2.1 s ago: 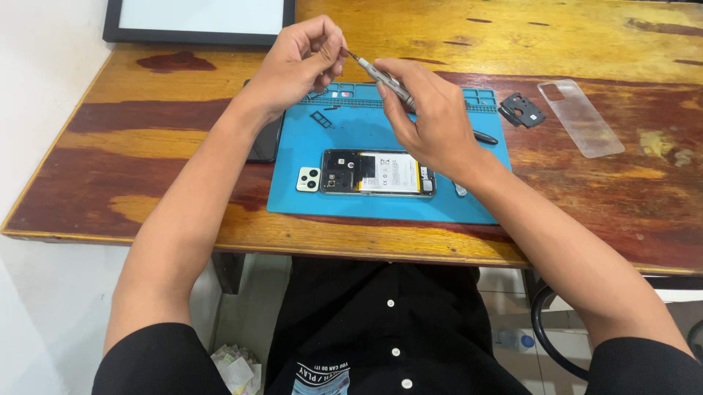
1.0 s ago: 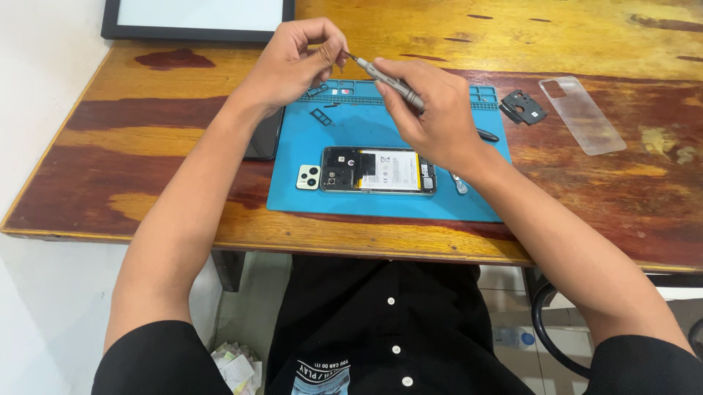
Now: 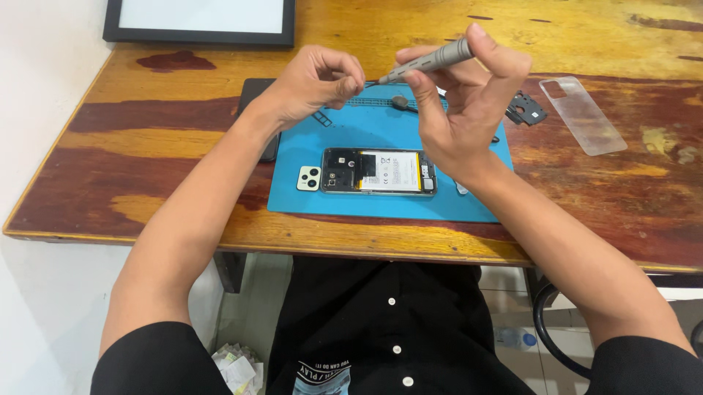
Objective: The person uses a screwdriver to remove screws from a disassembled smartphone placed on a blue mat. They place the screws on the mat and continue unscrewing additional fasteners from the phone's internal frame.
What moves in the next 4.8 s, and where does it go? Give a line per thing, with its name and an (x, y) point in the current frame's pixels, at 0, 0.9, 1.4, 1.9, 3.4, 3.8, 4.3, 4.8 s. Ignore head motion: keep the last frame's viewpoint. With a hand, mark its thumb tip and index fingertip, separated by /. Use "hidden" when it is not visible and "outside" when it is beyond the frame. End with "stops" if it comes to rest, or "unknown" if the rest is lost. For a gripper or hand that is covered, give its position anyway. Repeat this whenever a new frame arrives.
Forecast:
silver precision screwdriver: (423, 64) (419, 65) (414, 67) (405, 66) (405, 66) (383, 86) (351, 141) (349, 145)
left hand: (356, 84)/(356, 94) (357, 87)/(356, 97) (359, 88)/(360, 97) (362, 96)/(363, 100) (360, 102)/(358, 104) (347, 136)/(353, 133) (333, 185)/(347, 184) (335, 186)/(334, 167)
right hand: (410, 74)/(468, 37) (406, 76)/(458, 46) (402, 79)/(450, 45) (396, 73)/(439, 38) (396, 72)/(440, 47) (374, 92)/(406, 56) (348, 150)/(351, 104) (347, 155)/(347, 110)

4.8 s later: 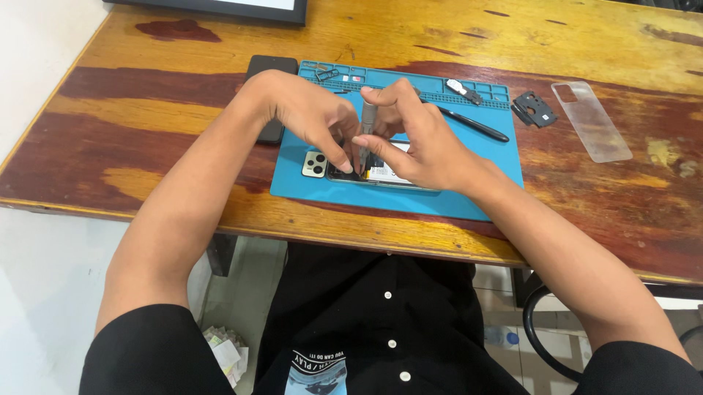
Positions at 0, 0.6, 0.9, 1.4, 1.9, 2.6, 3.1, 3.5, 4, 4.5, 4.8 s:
silver precision screwdriver: (366, 133) (369, 137) (366, 142) (367, 134) (363, 136) (365, 136) (366, 136) (367, 136) (360, 142) (406, 73) (460, 32)
left hand: (345, 174)/(343, 154) (340, 66)/(349, 67) (345, 101)/(347, 92) (349, 113)/(354, 104) (355, 113)/(351, 106) (358, 89)/(350, 92) (365, 88)/(351, 92) (359, 93)/(352, 93) (364, 77)/(348, 92) (375, 38)/(368, 62) (387, 43)/(384, 74)
right hand: (362, 143)/(368, 96) (375, 130)/(380, 117) (371, 131)/(380, 123) (362, 152)/(366, 102) (365, 151)/(369, 115) (368, 150)/(362, 108) (361, 154)/(375, 122) (359, 157)/(368, 117) (360, 168)/(352, 118) (396, 93)/(428, 44) (444, 44)/(498, 11)

